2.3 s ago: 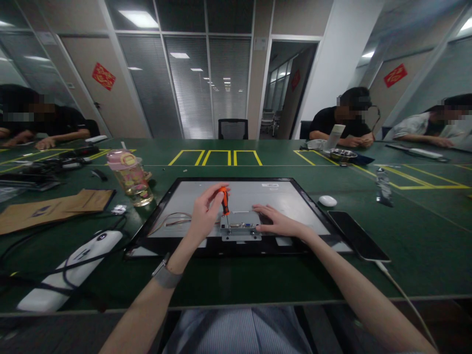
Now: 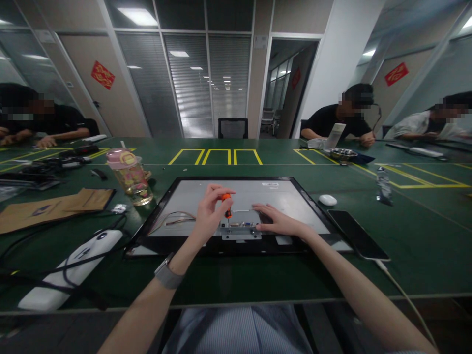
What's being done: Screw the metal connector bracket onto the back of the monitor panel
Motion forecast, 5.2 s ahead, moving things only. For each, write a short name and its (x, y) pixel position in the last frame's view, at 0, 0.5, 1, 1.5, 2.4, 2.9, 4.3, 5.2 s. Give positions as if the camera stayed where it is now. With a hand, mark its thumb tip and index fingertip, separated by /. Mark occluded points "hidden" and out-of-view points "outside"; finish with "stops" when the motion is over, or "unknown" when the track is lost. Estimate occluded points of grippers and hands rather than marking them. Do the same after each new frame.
left hand: (230, 198)/(234, 195) (228, 197)/(230, 197) (229, 197)/(231, 194) (231, 198)/(234, 190) (228, 197)/(231, 188) (227, 197)/(232, 188) (224, 195)/(228, 188) (217, 191)/(227, 187)

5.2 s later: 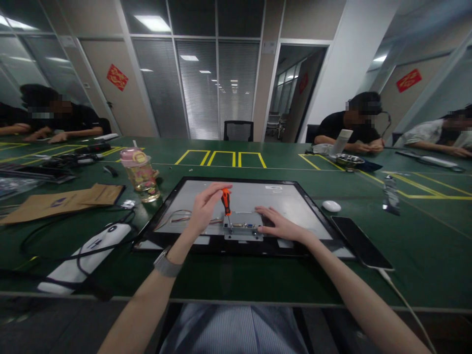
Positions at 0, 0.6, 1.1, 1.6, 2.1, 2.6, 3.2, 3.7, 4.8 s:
left hand: (222, 191)/(232, 188) (226, 193)/(232, 186) (228, 197)/(233, 190) (232, 199)/(236, 191) (229, 198)/(235, 189) (232, 199)/(235, 194) (223, 192)/(229, 191) (224, 192)/(231, 190) (229, 196)/(234, 192)

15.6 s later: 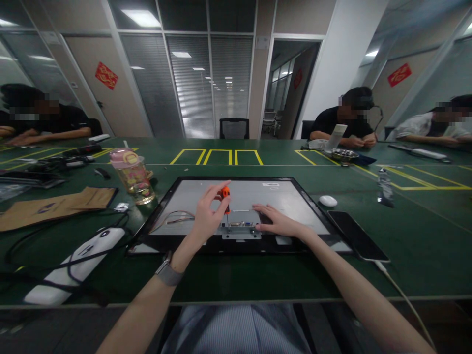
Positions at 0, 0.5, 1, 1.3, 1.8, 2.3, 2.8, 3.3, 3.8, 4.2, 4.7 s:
left hand: (226, 197)/(230, 183) (229, 200)/(233, 187) (230, 200)/(232, 194) (230, 200)/(233, 194) (225, 195)/(230, 192) (219, 192)/(229, 188) (221, 193)/(230, 186) (221, 194)/(230, 184) (227, 196)/(231, 187) (228, 196)/(231, 188) (223, 195)/(230, 192)

